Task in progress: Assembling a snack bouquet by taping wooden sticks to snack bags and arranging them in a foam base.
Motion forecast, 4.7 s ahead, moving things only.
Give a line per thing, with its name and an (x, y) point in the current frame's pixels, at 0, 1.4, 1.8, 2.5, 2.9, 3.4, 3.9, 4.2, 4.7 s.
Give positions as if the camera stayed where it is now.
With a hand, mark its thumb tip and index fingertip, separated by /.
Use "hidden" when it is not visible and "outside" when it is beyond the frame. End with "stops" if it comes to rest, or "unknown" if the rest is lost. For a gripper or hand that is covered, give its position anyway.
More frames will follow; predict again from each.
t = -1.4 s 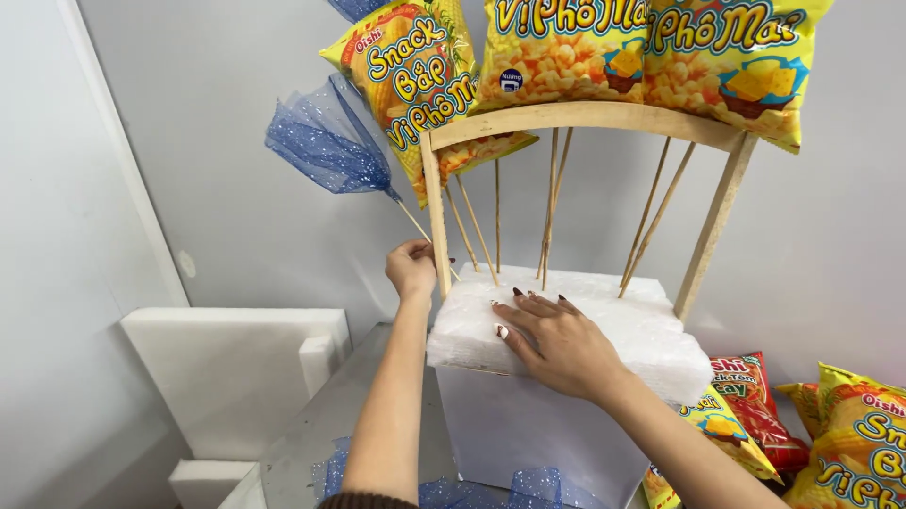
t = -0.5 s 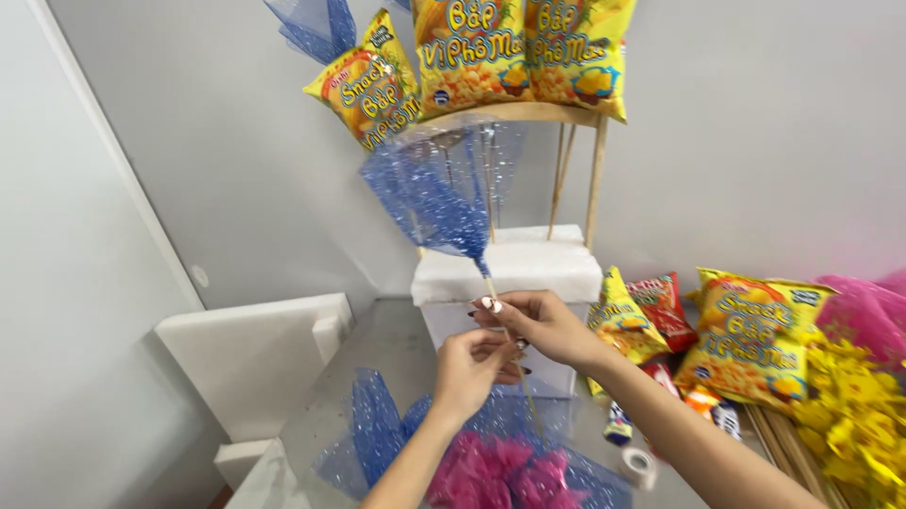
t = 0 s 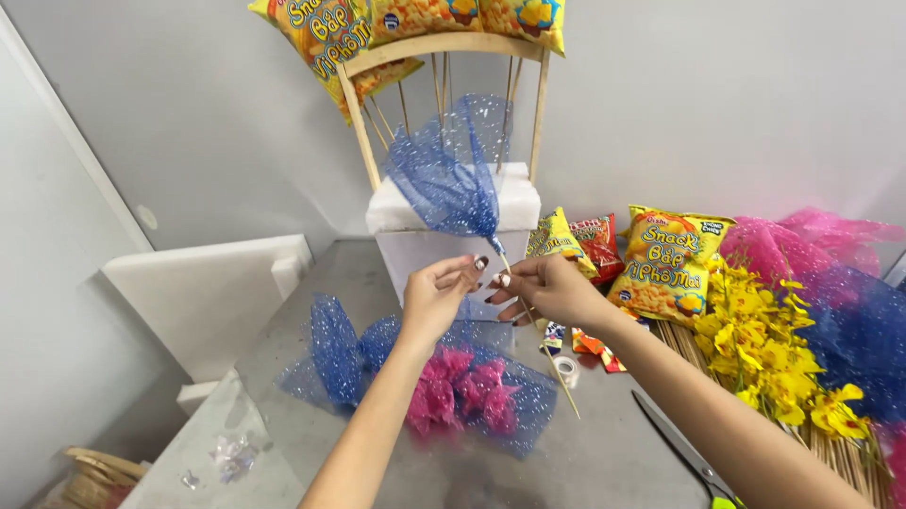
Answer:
blue glitter tulle fan: (450, 177) (349, 334) (347, 348) stops
thin wooden stick: (538, 332) (676, 431) outside hidden hidden hidden hidden hidden hidden
yellow snack bag on a stick: (524, 20) (524, 20) (524, 20) (524, 20) (524, 20) (524, 20) outside outside outside
left hand: (481, 266)/(471, 261) (391, 339)/(389, 342) (513, 341)/(520, 349) (500, 313)/(507, 307) (461, 202)/(465, 191) (474, 192)/(467, 181) stops
right hand: (500, 285)/(490, 289) (669, 428)/(674, 459) outside/(838, 495) (812, 435)/(834, 431) (580, 240)/(575, 238) (496, 170)/(506, 169) (492, 162)/(501, 167) (499, 155)/(500, 161) (495, 141)/(497, 152)

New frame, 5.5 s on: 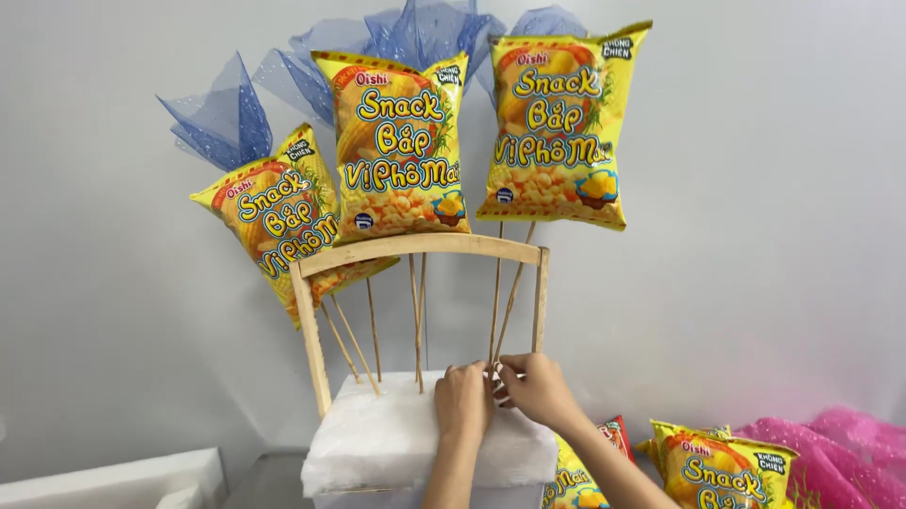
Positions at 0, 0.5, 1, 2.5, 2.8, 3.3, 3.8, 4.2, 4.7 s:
yellow snack bag on a stick: (558, 127) (556, 129) (572, 126) hidden hidden hidden hidden hidden outside
left hand: (490, 383)/(489, 377) (493, 384)/(492, 372) (491, 385)/(493, 365) outside outside outside outside outside outside
right hand: (515, 367)/(515, 382) (552, 233)/(534, 228) (547, 215)/(548, 207) outside outside outside outside outside outside

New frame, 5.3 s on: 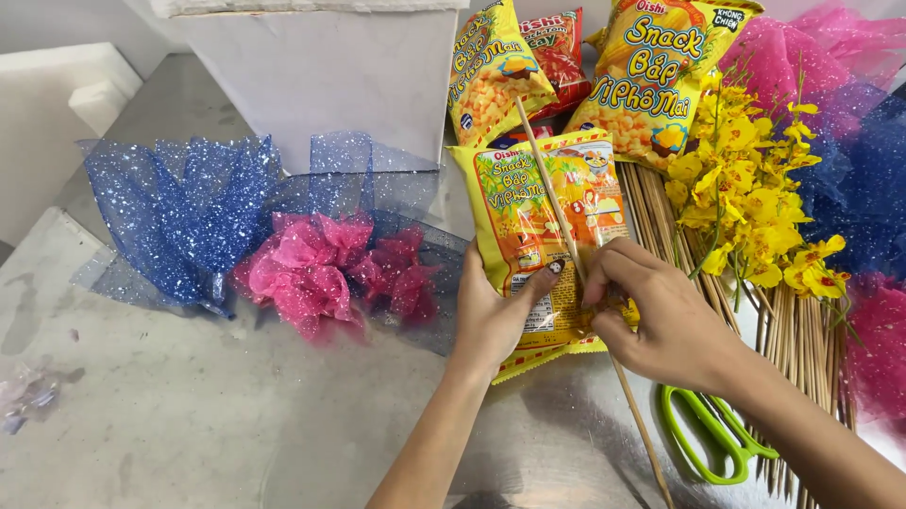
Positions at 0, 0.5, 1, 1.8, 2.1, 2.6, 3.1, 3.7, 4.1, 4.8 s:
yellow snack bag on a stick: (545, 247) (532, 264) (543, 269) (544, 266) (533, 263) (548, 269) (549, 273) (551, 278) (544, 277) (543, 278)
left hand: (559, 267)/(503, 229) (544, 275)/(501, 253) (558, 283)/(507, 249) (560, 283)/(506, 247) (549, 278)/(495, 248) (561, 288)/(506, 252) (566, 287)/(509, 251) (572, 293)/(510, 256) (554, 288)/(499, 258) (563, 295)/(503, 255)
right hand: (608, 320)/(592, 305) (595, 333)/(578, 293) (585, 332)/(580, 303) (584, 348)/(582, 317) (597, 337)/(584, 309) (583, 351)/(582, 317) (585, 353)/(582, 325) (589, 356)/(581, 325) (584, 372)/(572, 359) (565, 368)/(570, 331)

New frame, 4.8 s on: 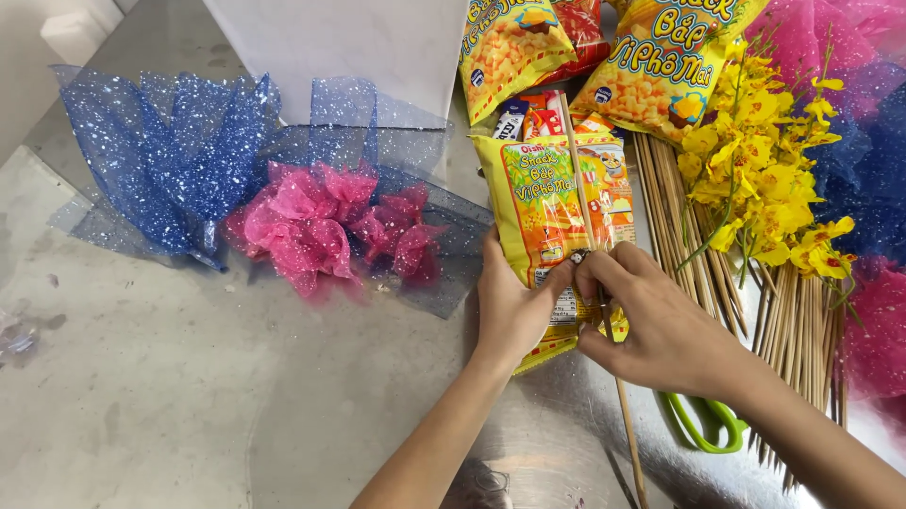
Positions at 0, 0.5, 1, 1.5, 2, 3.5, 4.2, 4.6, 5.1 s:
left hand: (576, 262)/(514, 219) (570, 259)/(509, 224) (567, 253)/(509, 222) (552, 245)/(501, 220) (566, 242)/(505, 219) (559, 251)/(507, 225) (567, 244)/(508, 223) (570, 247)/(517, 226) (552, 249)/(512, 229)
right hand: (574, 336)/(581, 299) (588, 332)/(583, 299) (607, 320)/(573, 284) (586, 319)/(567, 276) (575, 297)/(576, 286) (598, 311)/(594, 289) (573, 296)/(568, 293) (582, 303)/(577, 304) (618, 301)/(609, 298)

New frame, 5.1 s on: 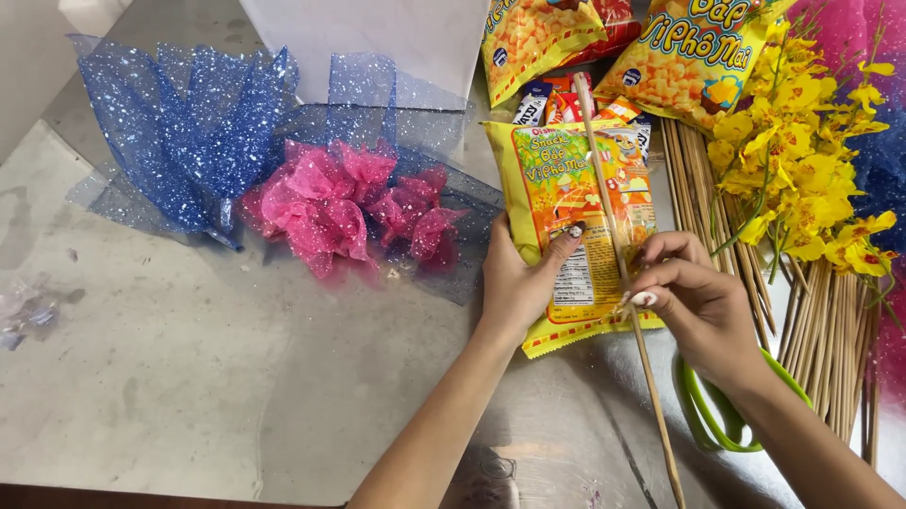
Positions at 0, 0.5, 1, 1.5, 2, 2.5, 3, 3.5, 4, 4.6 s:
yellow snack bag on a stick: (578, 233) (569, 232) (566, 232) (561, 228) (570, 219) (560, 219) stops
piece of clear tape: (624, 305) (668, 274) (695, 260) (715, 252) (747, 239) (660, 249) (621, 221) (617, 201) (593, 226) (493, 211)
left hand: (573, 237)/(530, 216) (558, 230)/(527, 216) (561, 230)/(530, 214) (556, 225)/(527, 211) (567, 223)/(516, 184) (642, 259)/(639, 203) (605, 237)/(604, 219) (602, 235)/(611, 197) (585, 235)/(583, 233) (485, 222)/(497, 193)
right hand: (642, 294)/(632, 290) (709, 251)/(697, 262) (734, 239)/(737, 235) (796, 235)/(786, 223) (873, 197)/(848, 193) (736, 216)/(706, 208) (699, 242)/(647, 217) (658, 267)/(656, 202) (618, 295)/(658, 228) (677, 274)/(680, 234)

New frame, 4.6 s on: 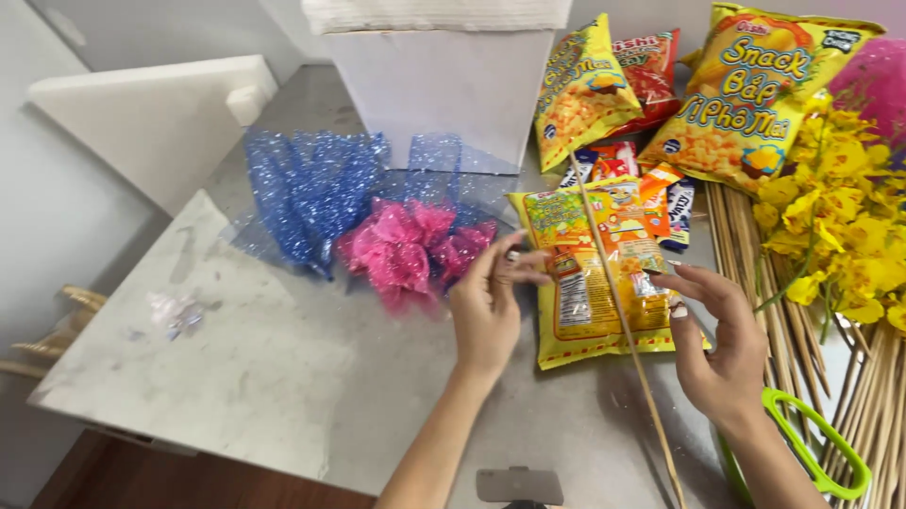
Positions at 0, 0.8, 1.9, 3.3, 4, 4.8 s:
piece of clear tape: (518, 249) (144, 310) hidden hidden hidden hidden
left hand: (511, 256)/(523, 235) (123, 330)/(121, 297) (225, 258)/(211, 223) (599, 294)/(544, 227) (596, 287)/(554, 225) (586, 284)/(559, 228)
right hand: (679, 308)/(682, 274) (652, 322)/(634, 296) (660, 316)/(636, 291) (619, 249)/(602, 245) (620, 258)/(596, 242) (623, 259)/(600, 252)

